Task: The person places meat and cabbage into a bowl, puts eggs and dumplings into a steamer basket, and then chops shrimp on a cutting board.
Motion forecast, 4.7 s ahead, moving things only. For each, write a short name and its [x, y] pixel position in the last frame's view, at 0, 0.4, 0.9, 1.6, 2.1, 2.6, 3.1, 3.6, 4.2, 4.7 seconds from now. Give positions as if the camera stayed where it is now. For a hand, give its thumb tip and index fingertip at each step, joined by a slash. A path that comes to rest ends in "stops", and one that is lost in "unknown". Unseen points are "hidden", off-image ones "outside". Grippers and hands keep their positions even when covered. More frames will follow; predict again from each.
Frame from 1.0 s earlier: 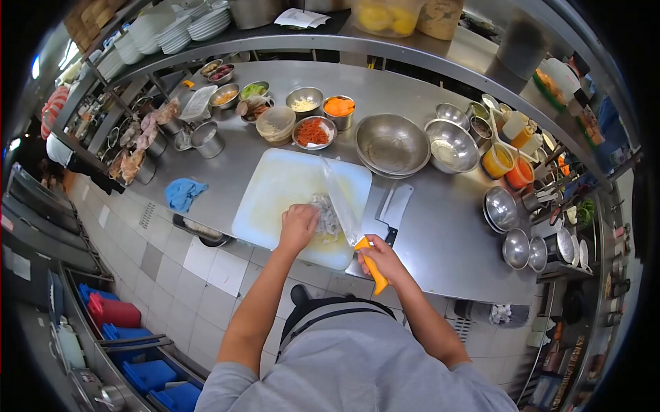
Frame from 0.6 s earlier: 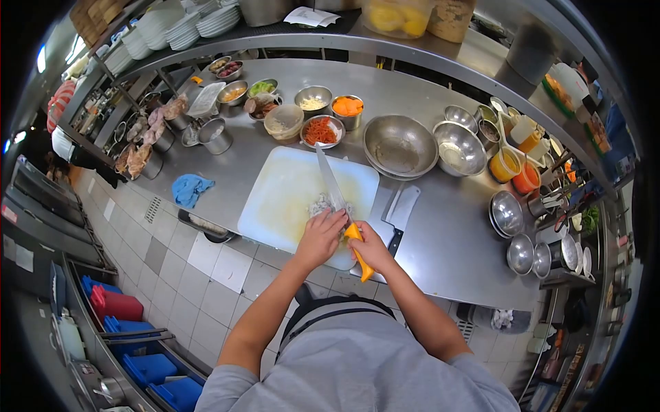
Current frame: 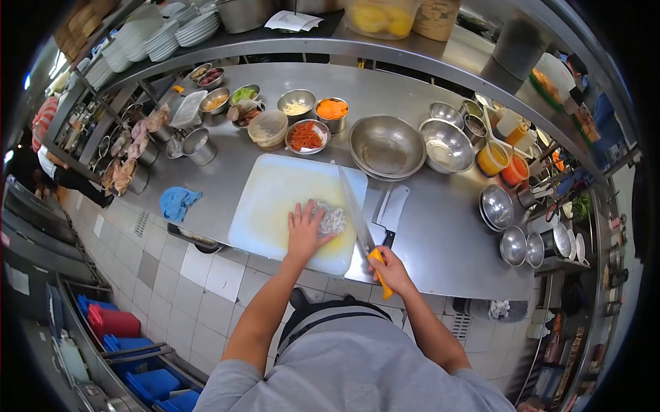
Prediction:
yellow-handled chef's knife: [364, 235] [348, 255] [334, 252] [312, 215] [336, 248] [352, 251] [345, 240] [309, 256] [421, 184] [434, 221]
pile of chopped shrimp: [328, 217] [324, 220] [324, 221] [285, 203] [338, 133] [382, 157] stops
left hand: [334, 235]/[323, 208] [334, 231]/[322, 198] [326, 232]/[324, 202] [260, 192]/[271, 183] [323, 112]/[336, 104] [379, 126]/[380, 127] [298, 213]/[302, 202] [293, 217]/[289, 202] [400, 122]/[406, 116] [384, 119]/[382, 122]
right hand: [370, 259]/[372, 249] [344, 272]/[348, 252] [336, 279]/[339, 267] [310, 251]/[319, 233] [340, 274]/[345, 257] [356, 275]/[358, 261] [357, 261]/[355, 253] [319, 271]/[319, 263] [423, 213]/[423, 202] [437, 248]/[433, 238]

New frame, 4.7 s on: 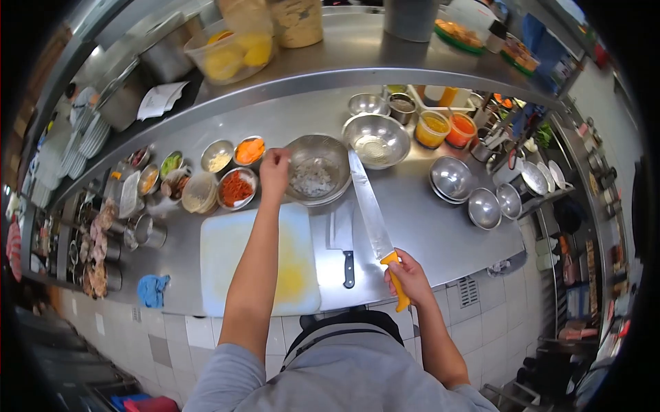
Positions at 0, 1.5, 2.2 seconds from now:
yellow-handled chef's knife: [378, 235] [299, 308] [270, 285]
left hand: [291, 150]/[290, 154] [206, 295]/[205, 288] [206, 296]/[203, 289]
right hand: [390, 262]/[385, 251] [299, 332]/[306, 312] [281, 300]/[280, 280]

